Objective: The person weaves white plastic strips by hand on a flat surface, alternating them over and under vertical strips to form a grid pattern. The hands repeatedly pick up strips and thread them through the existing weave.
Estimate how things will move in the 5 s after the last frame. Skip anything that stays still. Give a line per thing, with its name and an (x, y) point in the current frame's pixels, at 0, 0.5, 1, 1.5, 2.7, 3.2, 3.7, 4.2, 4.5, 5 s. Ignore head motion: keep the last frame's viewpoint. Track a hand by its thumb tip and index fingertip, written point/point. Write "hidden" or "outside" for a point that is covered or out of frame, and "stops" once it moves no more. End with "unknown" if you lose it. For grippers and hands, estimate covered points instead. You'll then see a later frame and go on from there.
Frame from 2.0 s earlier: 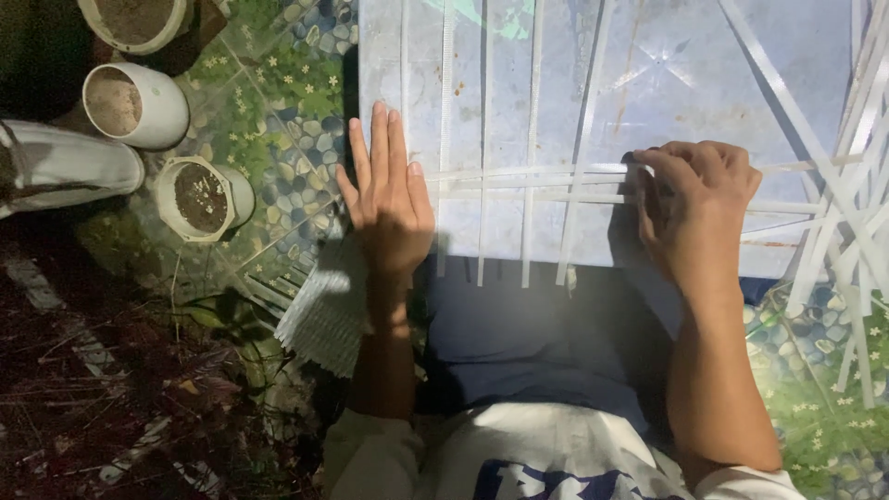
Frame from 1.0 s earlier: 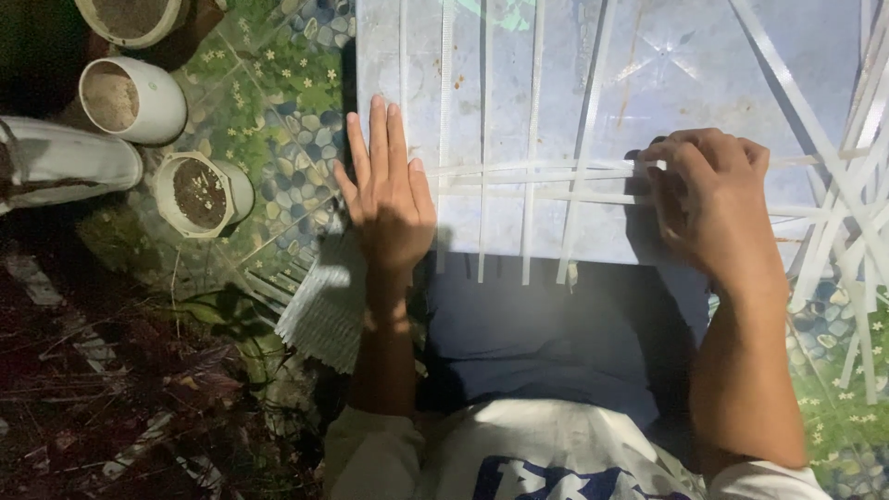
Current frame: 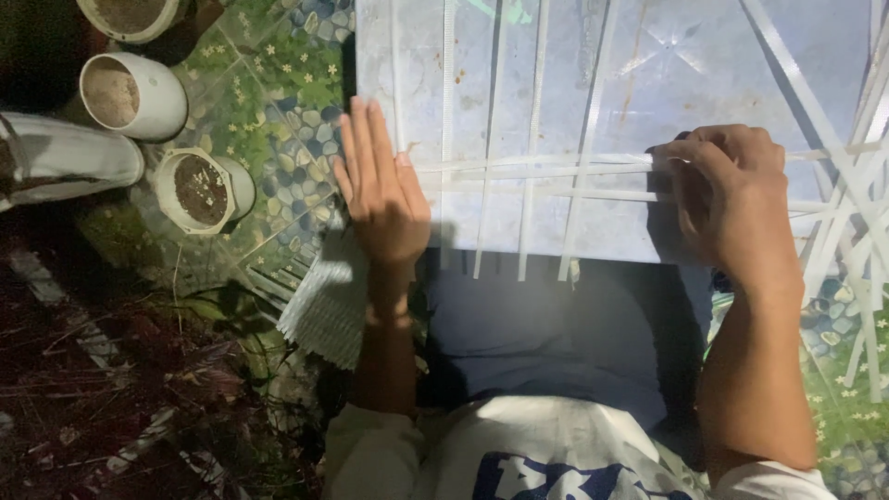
white plastic weaving strip: (664, 158) (662, 161) (664, 159) (665, 159) hidden hidden (826, 279) (748, 341) (742, 316) (742, 296)
long white plastic strip: (533, 136) (533, 136) (533, 136) (533, 136) (533, 136) (515, 141) stops
left hand: (394, 158)/(373, 111) (541, 233)/(520, 168) (561, 255)/(543, 179) (561, 248)/(544, 181) (564, 250)/(548, 183) (562, 252)/(560, 193) (557, 251)/(554, 189) (551, 247)/(550, 185) (551, 251)/(543, 185) (552, 251)/(541, 184)

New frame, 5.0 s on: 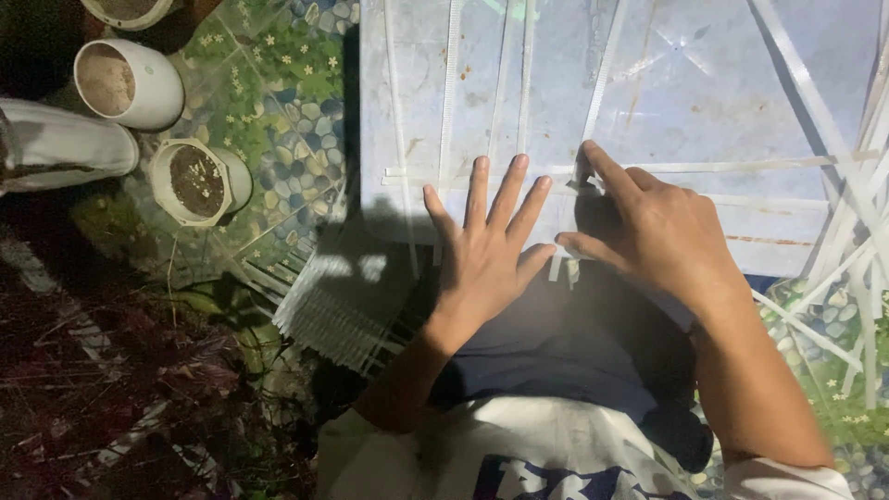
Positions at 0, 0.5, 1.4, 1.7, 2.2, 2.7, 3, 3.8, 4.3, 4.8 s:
white plastic weaving strip: (750, 293) (745, 286) (677, 266) (674, 267) (648, 256) (627, 246) (604, 221) (640, 225) (678, 239) (684, 236)
long white plastic strip: (588, 137) (577, 140) (568, 138) stops
left hand: (557, 245)/(548, 177) (557, 259)/(513, 176) (510, 238)/(467, 174) (513, 245)/(463, 174) (505, 245)/(453, 175) (490, 250)/(444, 184) (493, 255)/(429, 190) (497, 258)/(429, 196) (495, 257)/(428, 195) (495, 261)/(442, 197)
right hand: (563, 240)/(591, 142) (566, 244)/(582, 146) (504, 235)/(527, 167) (519, 216)/(526, 179) (471, 217)/(480, 157) (469, 210)/(473, 156) (451, 180)/(435, 120) (489, 176)/(487, 122) (510, 200)/(530, 122) (513, 203)/(538, 118)

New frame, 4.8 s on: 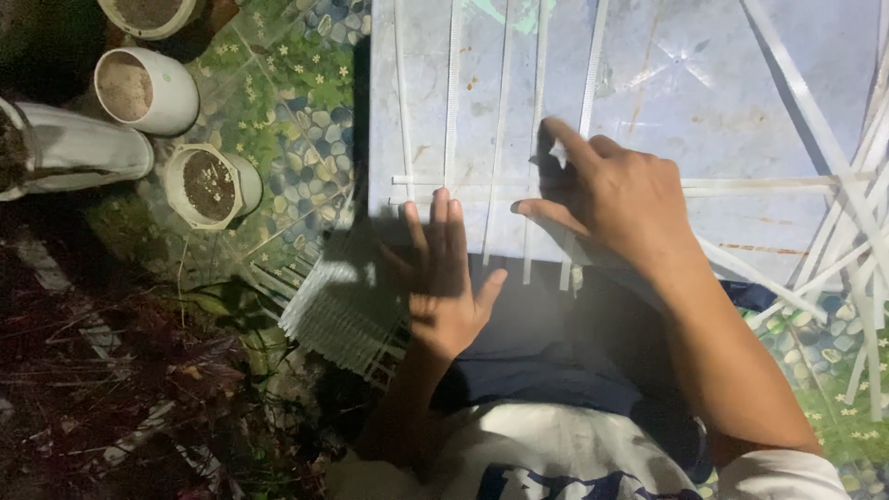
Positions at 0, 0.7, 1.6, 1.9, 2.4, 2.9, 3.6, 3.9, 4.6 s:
white plastic weaving strip: (697, 244) hidden (791, 235) (803, 207) (755, 170) (729, 170) (716, 168) (708, 157) (699, 148)
left hand: (508, 267)/(458, 203) (576, 210)/(579, 149) (573, 220)/(568, 153) (573, 220)/(569, 156) (566, 217)/(519, 147) (570, 217)/(528, 144) stops
right hand: (527, 210)/(553, 128) (722, 170)/(739, 166) (688, 179)/(687, 157) (666, 167)/(636, 147) (615, 144)/(593, 140) (599, 154)/(579, 144) (572, 142)/(554, 134) (584, 147)/(559, 122) (569, 135)/(563, 117)

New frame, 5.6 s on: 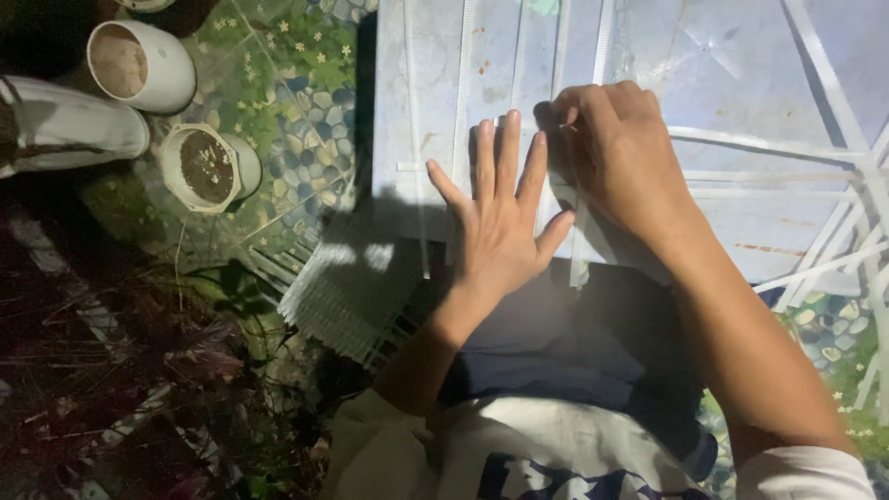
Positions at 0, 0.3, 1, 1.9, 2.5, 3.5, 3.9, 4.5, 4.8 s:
white plastic weaving strip: (708, 136) (698, 136) (659, 140) (633, 146) (623, 147) (626, 135) (611, 141) (603, 149) (613, 147)
long white plastic strip: (554, 136) (534, 143) stops
left hand: (575, 207)/(541, 132) (572, 213)/(535, 144) (504, 219)/(435, 168) (499, 221)/(435, 167) stops
right hand: (578, 133)/(564, 108) (551, 132)/(542, 121) (528, 116)/(527, 115) (511, 124)/(512, 125) (489, 135)/(478, 132) (502, 145)/(473, 139) (507, 130)/(484, 119) (519, 122)/(513, 117) (528, 132)/(520, 126)

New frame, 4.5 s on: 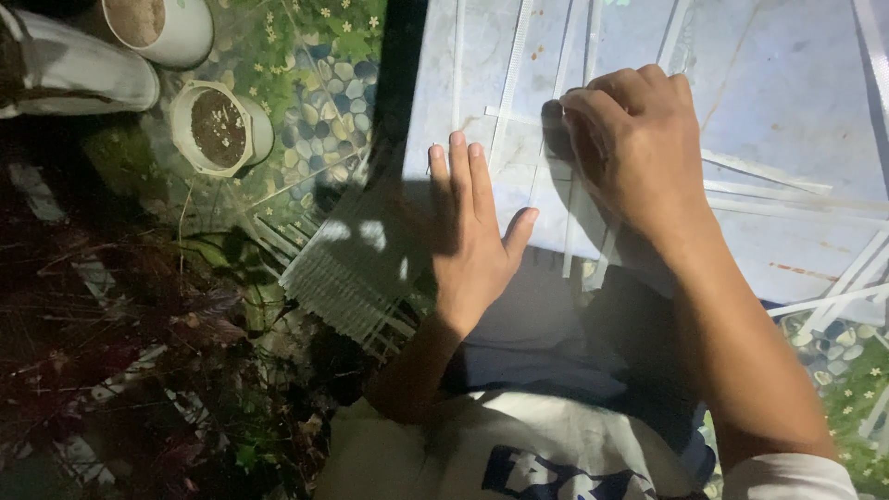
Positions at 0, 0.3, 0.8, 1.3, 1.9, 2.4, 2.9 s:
white plastic weaving strip: (660, 144) (668, 144) (669, 145) (670, 144) (672, 145) (684, 149) (682, 150)
right hand: (573, 108)/(569, 102) (578, 120)/(571, 112) (586, 124)/(573, 114) (586, 134)/(581, 106) (645, 136)/(638, 129) (563, 238)/(575, 142) (556, 243)/(585, 130)

